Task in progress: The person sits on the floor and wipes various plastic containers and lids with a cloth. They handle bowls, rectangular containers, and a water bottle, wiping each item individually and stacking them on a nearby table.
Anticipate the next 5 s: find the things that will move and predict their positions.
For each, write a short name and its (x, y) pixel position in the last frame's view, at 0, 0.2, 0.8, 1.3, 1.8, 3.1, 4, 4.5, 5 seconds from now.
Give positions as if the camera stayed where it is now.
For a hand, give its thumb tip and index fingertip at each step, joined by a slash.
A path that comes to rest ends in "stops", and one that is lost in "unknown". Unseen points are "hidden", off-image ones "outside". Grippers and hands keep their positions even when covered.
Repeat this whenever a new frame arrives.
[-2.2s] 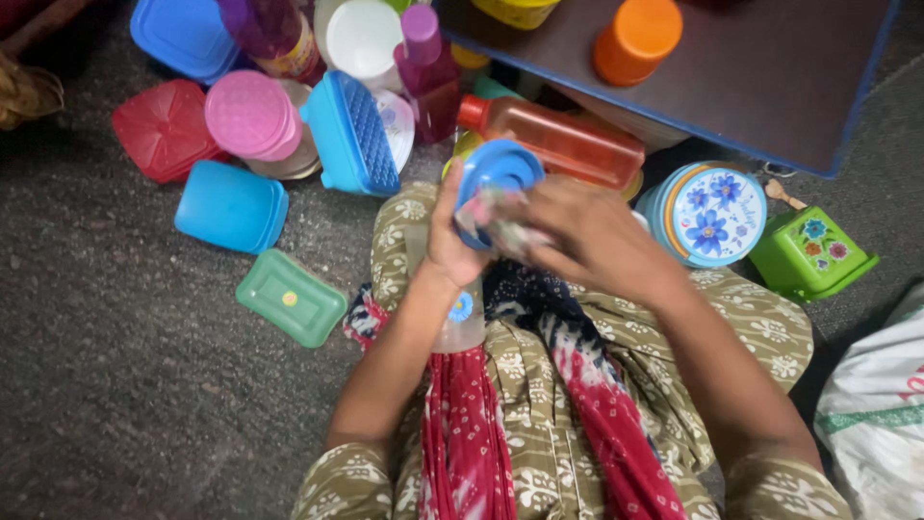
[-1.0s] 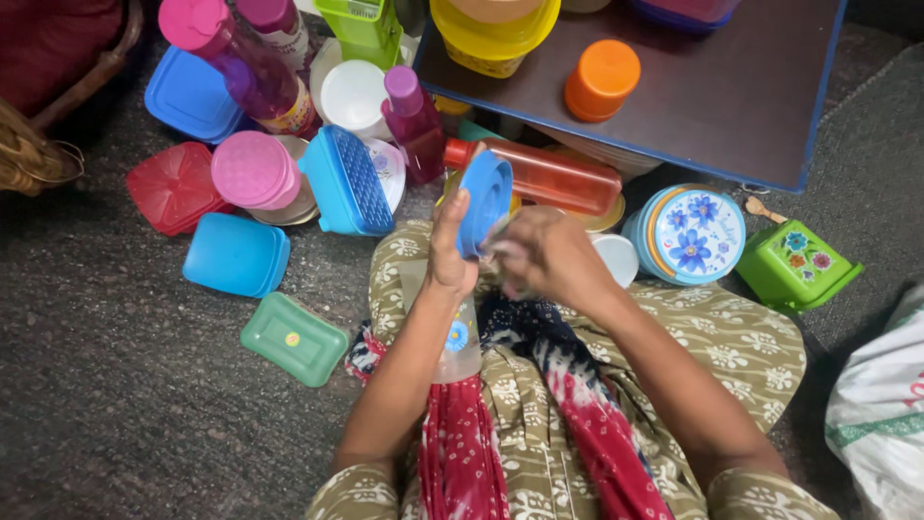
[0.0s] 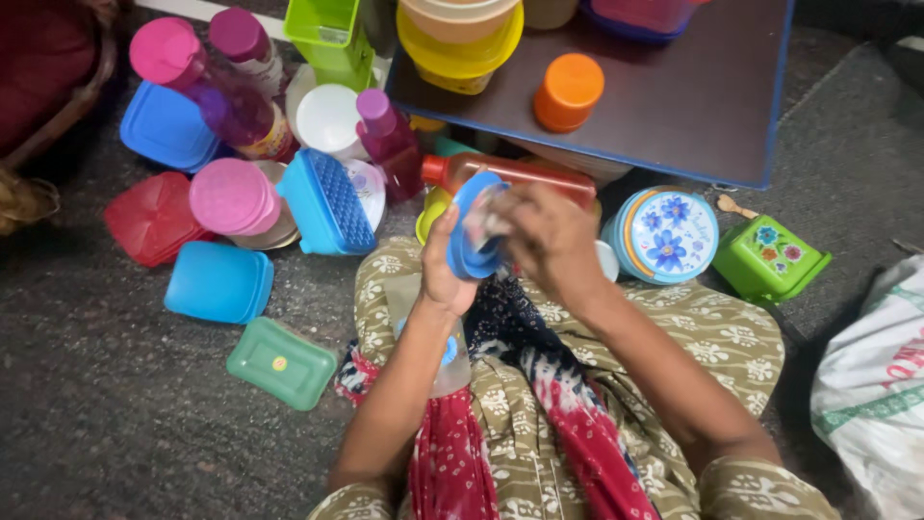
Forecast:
round blue lid: (476, 227) (469, 222) (472, 225) (498, 232) (509, 245) (492, 239) (492, 243) (509, 254) (451, 240)
pink striped cloth: (488, 220) (499, 248) (505, 276) (558, 244) (525, 191) (531, 198) (526, 260) (555, 180) (510, 304)
left hand: (449, 206)/(480, 187) (431, 209)/(469, 181) (452, 219)/(471, 178) (493, 243)/(498, 182) (501, 288)/(487, 162) (478, 215)/(459, 187) (472, 218)/(468, 200) (492, 229)/(487, 208) (406, 211)/(411, 199)
right hand: (505, 244)/(492, 217) (506, 251)/(496, 220) (493, 261)/(481, 243) (572, 218)/(556, 196) (561, 231)/(557, 195) (527, 221)/(531, 206) (527, 270)/(518, 238) (543, 199)/(545, 176) (518, 320)/(510, 262)

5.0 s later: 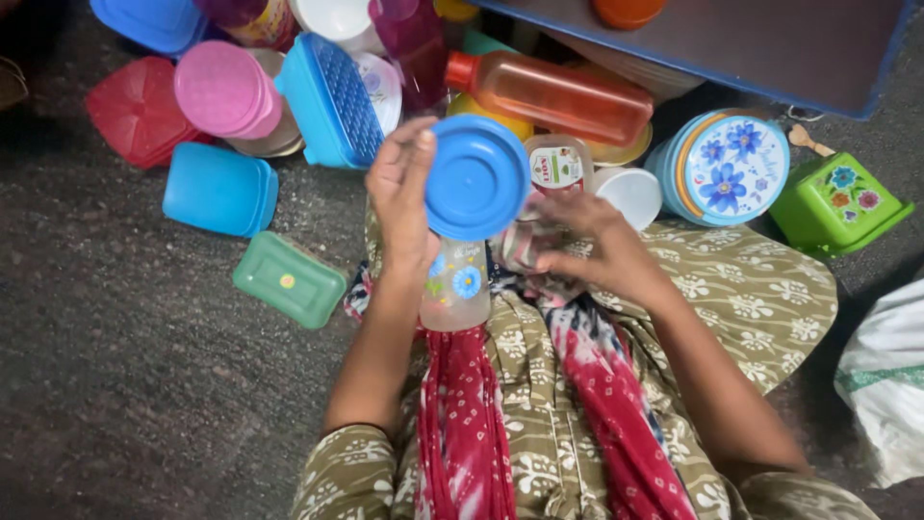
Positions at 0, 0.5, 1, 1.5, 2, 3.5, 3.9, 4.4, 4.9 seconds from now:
round blue lid: (472, 178) (463, 173) (427, 204) (445, 218) (475, 193) (656, 223) (675, 147) outside outside
clear jar with blue flowers: (455, 274) (451, 259) (404, 251) (414, 254) (421, 237) (574, 229) (564, 172) (820, 40) outside
left hand: (423, 139)/(429, 125) (486, 273)/(397, 208) (436, 288)/(381, 213) (447, 290)/(406, 223) (445, 279)/(380, 210) (554, 273)/(520, 189) (509, 214)/(466, 145) (566, 195)/(567, 174) (518, 210)/(521, 199)
right hand: (541, 273)/(538, 207) (493, 194)/(481, 163) (460, 251)/(444, 212) (442, 253)/(423, 178) (467, 220)/(462, 161) (672, 202)/(643, 160) (722, 171)/(692, 125) (746, 98)/(847, 56) outside

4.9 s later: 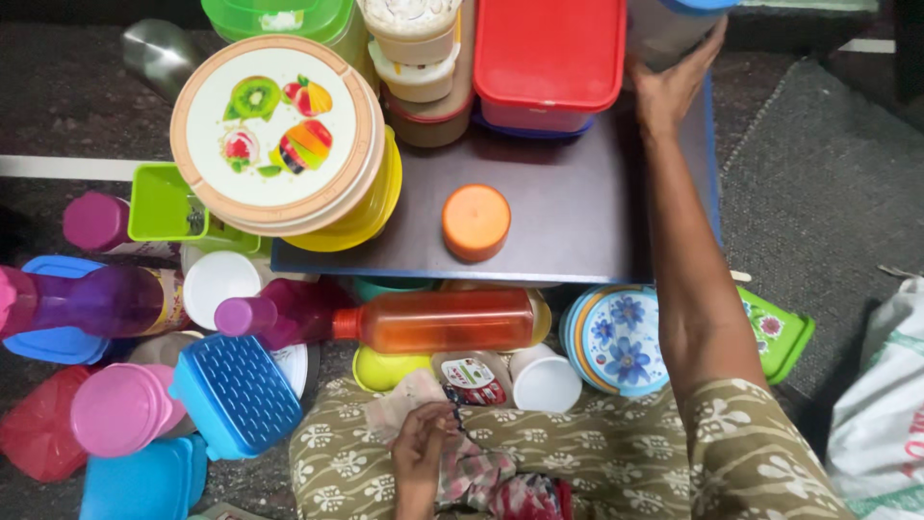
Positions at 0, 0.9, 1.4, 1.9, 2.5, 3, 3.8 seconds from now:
pink striped cloth: (455, 451) (455, 451) (455, 451) (455, 451) (433, 444) (365, 481) (488, 433)
orange-red water bottle: (439, 321) (439, 321) (439, 321) (418, 343) (335, 469) (352, 456) (210, 515)
left hand: (441, 421)/(442, 405) (353, 412)/(335, 395) (315, 330)/(243, 315) (390, 385)/(376, 365) (304, 490)/(335, 442) (382, 494)/(344, 452) outside/(208, 492)
right hand: (626, 52)/(726, 13) (519, 342)/(519, 320) (481, 363)/(470, 313) (467, 373)/(464, 320) (448, 484)/(451, 429) outside/(353, 518) (504, 421)/(483, 402)

